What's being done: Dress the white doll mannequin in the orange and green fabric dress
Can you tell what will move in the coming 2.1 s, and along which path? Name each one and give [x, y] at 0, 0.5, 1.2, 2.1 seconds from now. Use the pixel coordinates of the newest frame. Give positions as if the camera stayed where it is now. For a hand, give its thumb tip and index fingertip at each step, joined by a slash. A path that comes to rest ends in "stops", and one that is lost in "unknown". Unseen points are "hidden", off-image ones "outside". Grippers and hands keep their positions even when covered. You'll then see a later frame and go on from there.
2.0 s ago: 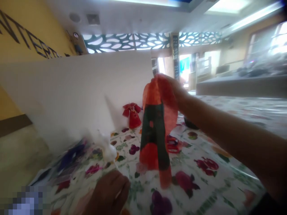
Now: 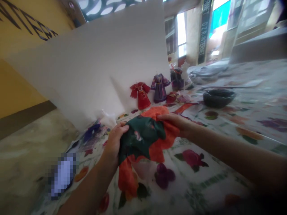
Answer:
orange and green fabric dress: [143, 139] [156, 143] [154, 137] [145, 151]
left hand: [130, 127]/[129, 125] [141, 139]/[144, 144] [151, 147]/[149, 146] [149, 145]/[142, 132]
right hand: [156, 120]/[153, 120] [150, 105]/[145, 100] [147, 108]/[143, 107] [156, 154]/[156, 156]

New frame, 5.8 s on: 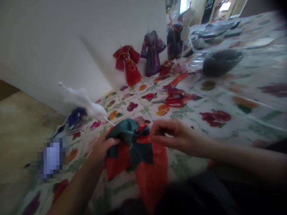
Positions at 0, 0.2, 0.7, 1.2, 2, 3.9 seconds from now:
orange and green fabric dress: [137, 146] [134, 148] [130, 151] [129, 153] [145, 153] [136, 156]
right hand: [151, 138]/[155, 142] [150, 138]/[153, 140] [134, 150]/[135, 149] [140, 141]/[143, 142] [154, 122]/[150, 118] unknown

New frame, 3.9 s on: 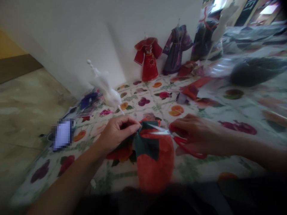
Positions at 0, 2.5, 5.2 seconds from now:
orange and green fabric dress: [147, 148] [170, 140] [147, 140]
left hand: [140, 126]/[140, 128] [166, 119]/[159, 127] unknown

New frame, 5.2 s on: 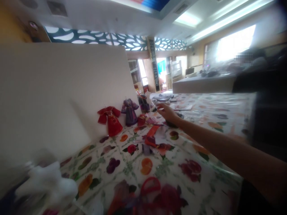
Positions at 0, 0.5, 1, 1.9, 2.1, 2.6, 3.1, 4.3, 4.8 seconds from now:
orange and green fabric dress: [128, 208] [128, 208] [128, 208] [128, 208] [128, 208] [128, 208] [128, 208] outside outside
right hand: [158, 110]/[156, 106] [129, 148]/[126, 150] [126, 175]/[120, 178] [125, 175]/[122, 180] [125, 175]/[122, 180] [123, 178]/[123, 184] [124, 181]/[123, 186] outside outside

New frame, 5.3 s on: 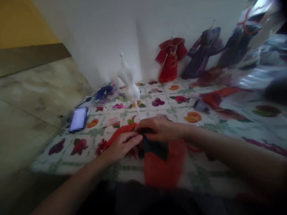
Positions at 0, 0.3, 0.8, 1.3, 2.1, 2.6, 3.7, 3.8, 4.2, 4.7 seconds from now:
orange and green fabric dress: [153, 150] [157, 148] [171, 144] [165, 143] [160, 142] [163, 142] [162, 135] [165, 135] [169, 135] [166, 137]
left hand: [144, 138]/[142, 146] [148, 148]/[146, 150] [150, 154]/[147, 155] [137, 142]/[136, 138] [134, 137]/[135, 137] [135, 137]/[136, 137] [132, 122]/[129, 123] [134, 124]/[131, 126] [135, 127]/[135, 129] [130, 123]/[128, 126]
right hand: [146, 135]/[136, 135] [147, 132]/[141, 135] [152, 129]/[148, 132] [155, 133]/[154, 134] [150, 131]/[154, 133] [149, 130]/[156, 131] [146, 129]/[143, 124] [145, 129]/[143, 125] [142, 123]/[146, 127] [149, 127]/[149, 129]

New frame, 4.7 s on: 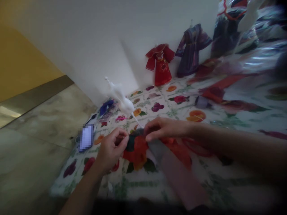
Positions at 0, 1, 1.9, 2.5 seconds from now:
orange and green fabric dress: [155, 150] [159, 148] [130, 138] [125, 138]
left hand: [128, 137]/[128, 139] [154, 154]/[154, 145] [117, 131]/[112, 136] [104, 115]/[100, 111]
right hand: [145, 139]/[148, 139] [142, 123]/[145, 124] [136, 101]/[139, 105] [143, 102]/[147, 110]

